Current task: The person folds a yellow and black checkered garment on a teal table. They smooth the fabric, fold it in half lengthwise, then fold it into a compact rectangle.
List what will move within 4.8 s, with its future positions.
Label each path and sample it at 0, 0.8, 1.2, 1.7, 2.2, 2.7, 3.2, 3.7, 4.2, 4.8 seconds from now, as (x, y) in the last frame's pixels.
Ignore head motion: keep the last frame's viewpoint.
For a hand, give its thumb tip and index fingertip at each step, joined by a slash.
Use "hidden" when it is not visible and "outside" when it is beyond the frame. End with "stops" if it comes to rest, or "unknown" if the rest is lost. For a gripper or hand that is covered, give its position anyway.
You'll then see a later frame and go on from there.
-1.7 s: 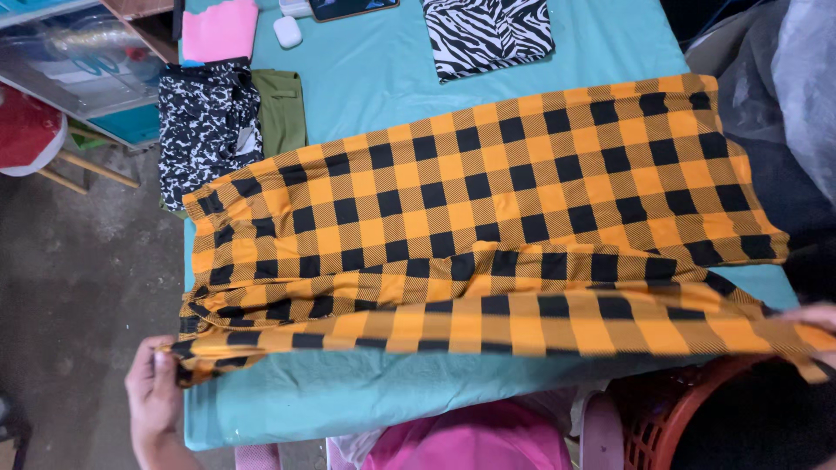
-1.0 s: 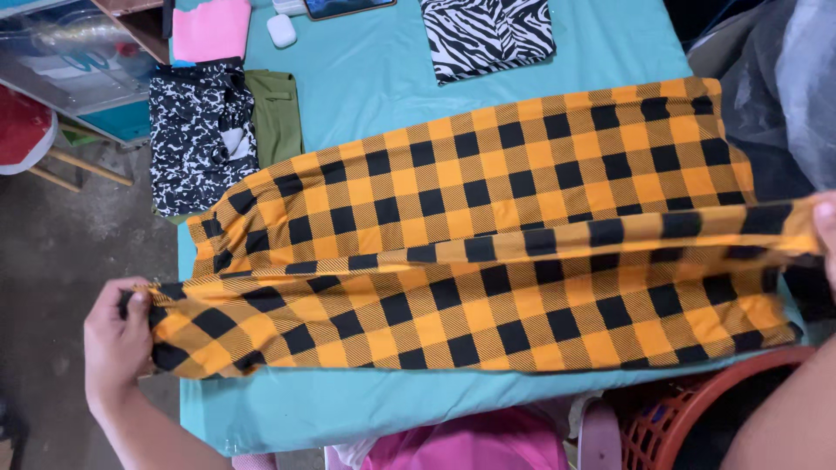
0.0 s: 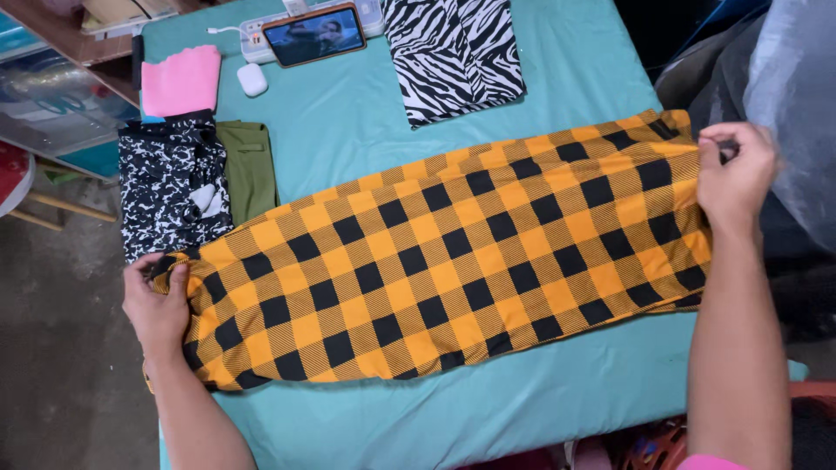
yellow and black checkered pants: (444, 265) (436, 262) (457, 273) (470, 267) (436, 263) (445, 262) (438, 265) (438, 266) (439, 265) (404, 264)
left hand: (186, 266)/(158, 262) (403, 191)/(391, 185) (395, 229)/(383, 216) (378, 204)/(363, 206) (376, 182)/(364, 185) (378, 174)/(362, 176) (345, 198)/(329, 196) (254, 237)/(233, 226) (183, 313)/(145, 310) (141, 372)/(117, 362)
right hand: (700, 153)/(702, 146) (661, 108)/(674, 102) (778, 196)/(808, 200) (806, 151)/(807, 131) (677, 120)/(678, 122) (684, 118)/(688, 119) (678, 141)/(703, 131) (473, 259)/(474, 232) (328, 215)/(327, 199) (339, 218)/(344, 223)

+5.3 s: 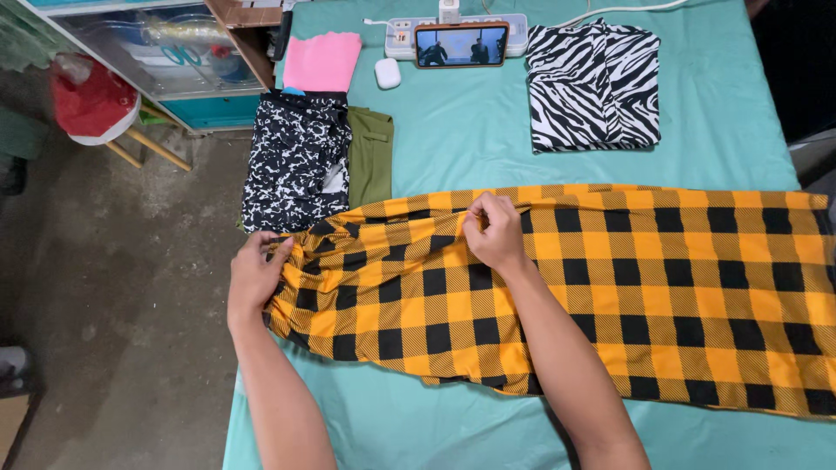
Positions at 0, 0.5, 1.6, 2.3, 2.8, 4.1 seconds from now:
left hand: (290, 242)/(279, 241) (303, 250)/(292, 243) (261, 230)/(270, 237) (245, 233)/(250, 232) (255, 232)/(259, 232) (259, 233)/(244, 243)
right hand: (470, 214)/(475, 216) (461, 210)/(466, 210) (550, 218)/(556, 215) (560, 187)/(563, 195) (621, 203)/(633, 204) (803, 218)/(818, 222)

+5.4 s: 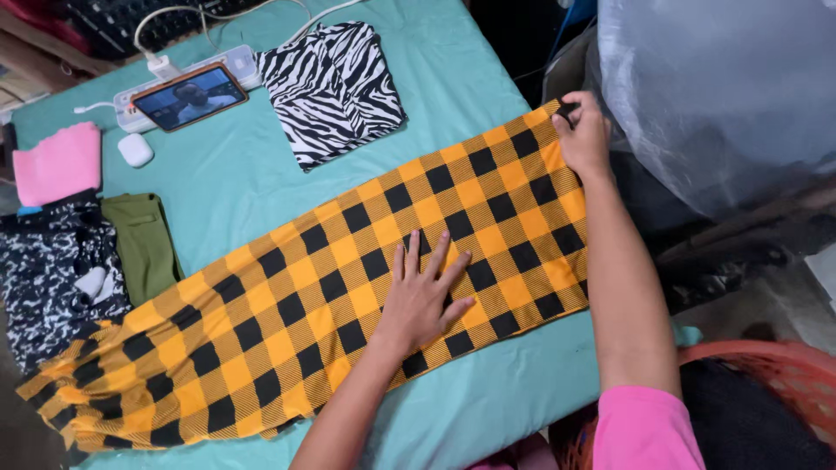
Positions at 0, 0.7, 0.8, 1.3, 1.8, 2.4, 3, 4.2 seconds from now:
yellow and black checkered pants: (359, 287) (359, 291) (351, 306) (334, 321) (339, 319) (342, 312) (342, 318) (359, 303)
left hand: (474, 298)/(467, 251) (415, 320)/(403, 288) (335, 342)/(325, 324) (264, 446)/(252, 441) (264, 446)/(255, 435) (272, 458)/(261, 451) outside (65, 450)/(35, 451)
right hand: (556, 122)/(568, 106) (429, 292)/(429, 252) (396, 339)/(394, 303) (314, 415)/(317, 405) (312, 420)/(312, 400) (324, 425)/(319, 415) (328, 432)/(323, 422) (331, 434)/(322, 425)

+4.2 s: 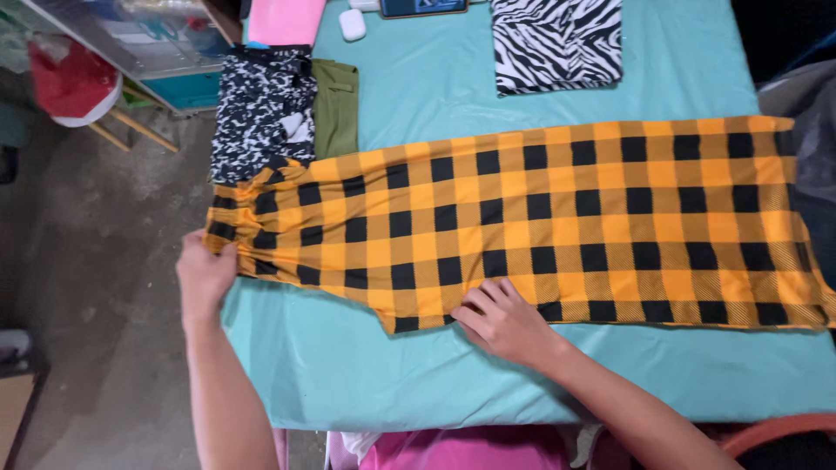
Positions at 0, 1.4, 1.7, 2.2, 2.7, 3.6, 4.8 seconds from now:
yellow and black checkered pants: (516, 225) (531, 219) (528, 219) (519, 223) (519, 208) (537, 209) (517, 194)
left hand: (228, 244)/(205, 235) (460, 325)/(460, 305) (458, 324)/(453, 313) (440, 322)/(443, 305) (535, 340)/(534, 309) (719, 309)/(709, 298) (799, 107)/(790, 95)
right hand: (459, 325)/(456, 313) (646, 291)/(651, 285) (651, 303)/(657, 299) (723, 316)/(727, 305) outside outside outside

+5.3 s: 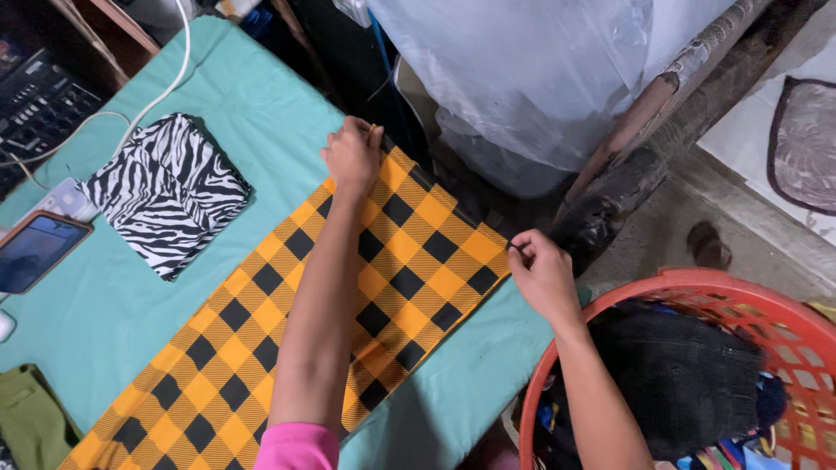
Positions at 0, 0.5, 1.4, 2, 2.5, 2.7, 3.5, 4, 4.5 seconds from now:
yellow and black checkered pants: (232, 385) (249, 381) (201, 446) (213, 437) outside outside outside outside outside
left hand: (378, 129)/(363, 127) (404, 294)/(396, 260) (334, 354)/(328, 336) (350, 378)/(299, 336) (308, 459)/(250, 426) outside/(236, 457) outside outside outside
right hand: (511, 249)/(517, 244) (498, 253)/(514, 246) (312, 324)/(323, 311) (299, 245)/(303, 213) (189, 306)/(173, 276) (158, 375)/(144, 348) (110, 409)/(89, 384) (151, 415)/(141, 394) (151, 414)/(143, 393)

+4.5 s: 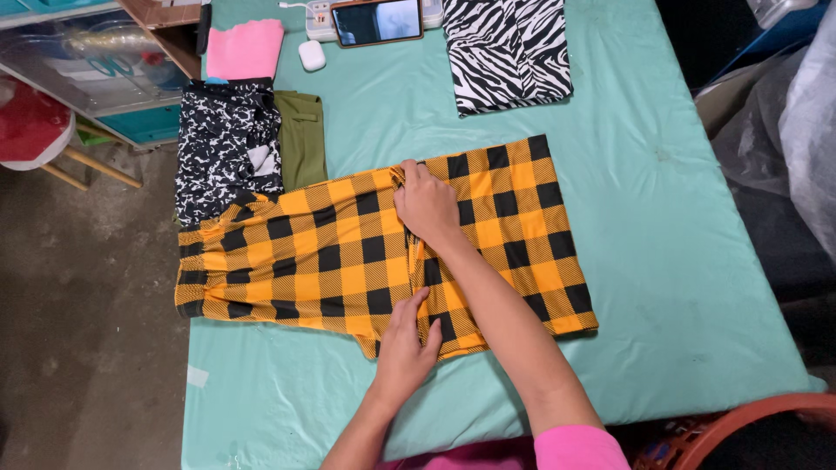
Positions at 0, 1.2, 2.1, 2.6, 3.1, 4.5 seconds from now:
left hand: (437, 322)/(423, 289) (439, 323)/(425, 288) (439, 322)/(424, 287) (439, 322)/(425, 287) (441, 328)/(426, 288) (415, 340)/(389, 303)
right hand: (403, 188)/(408, 169) (405, 187)/(409, 168) (405, 186)/(408, 168) (404, 187)/(407, 167) (405, 172)/(409, 155) (410, 170)/(418, 154)

